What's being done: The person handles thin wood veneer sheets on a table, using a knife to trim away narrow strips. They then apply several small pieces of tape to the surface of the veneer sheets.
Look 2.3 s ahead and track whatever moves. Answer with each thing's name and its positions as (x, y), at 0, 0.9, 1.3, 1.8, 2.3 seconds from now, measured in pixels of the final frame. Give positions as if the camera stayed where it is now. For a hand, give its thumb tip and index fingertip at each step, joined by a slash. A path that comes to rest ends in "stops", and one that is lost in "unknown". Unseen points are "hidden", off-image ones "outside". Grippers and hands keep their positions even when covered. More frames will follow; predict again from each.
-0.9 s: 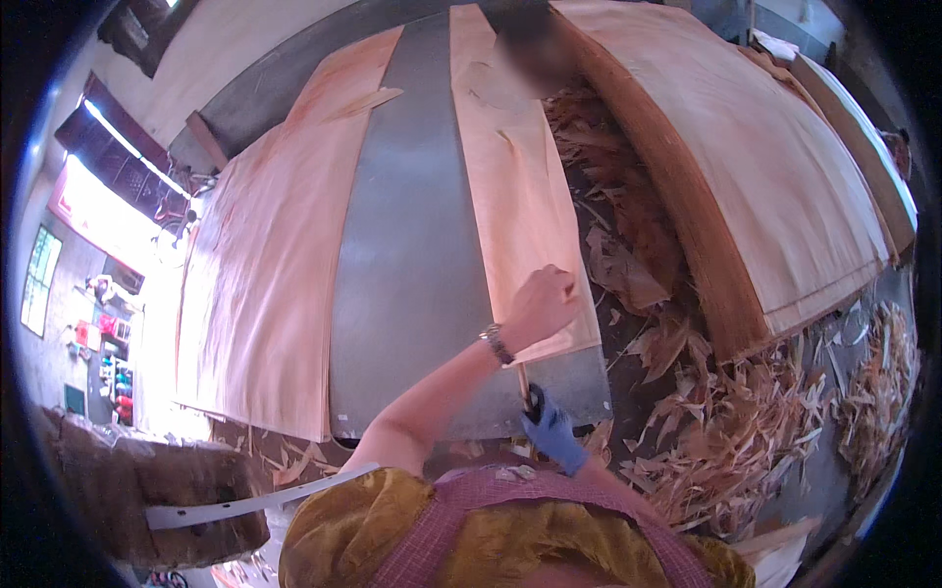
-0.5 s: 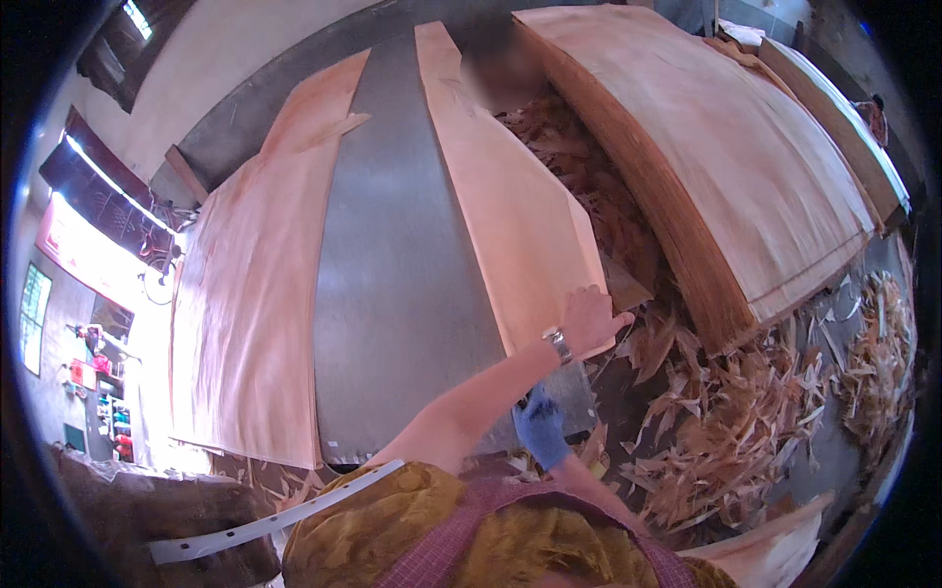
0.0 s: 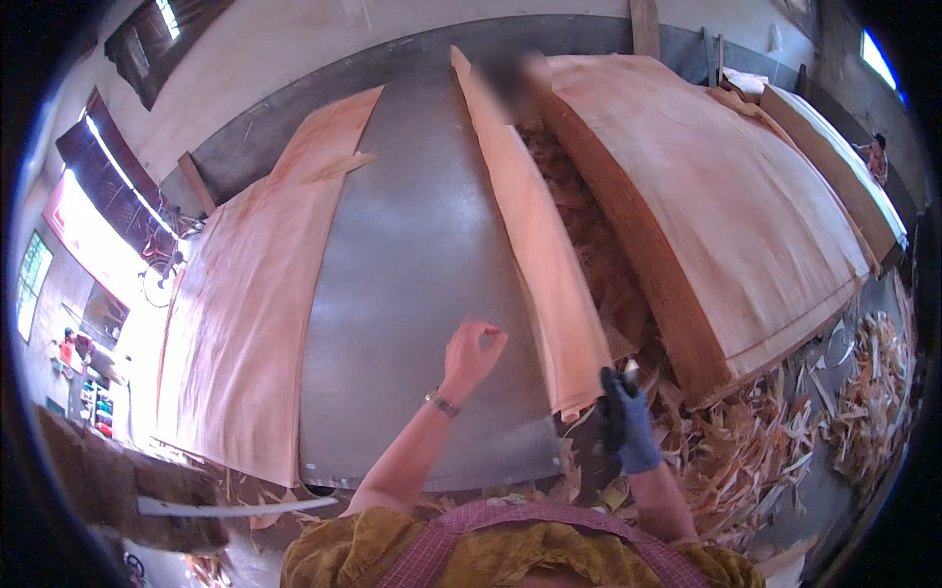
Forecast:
large thin wood veneer sheet: (542, 235) (735, 201) (767, 187) (789, 196) (776, 204)
small trimming knife: (629, 376) (852, 267) (858, 261) (856, 260) (841, 269)
left hand: (502, 337)/(493, 333) (620, 332)/(623, 327) (687, 319)/(690, 323) (739, 337)/(740, 340) (732, 338)/(733, 339)
right hand: (610, 373)/(610, 383) (842, 262)/(842, 267) (852, 259)/(850, 256) (853, 261)/(852, 259) (838, 268)/(838, 265)

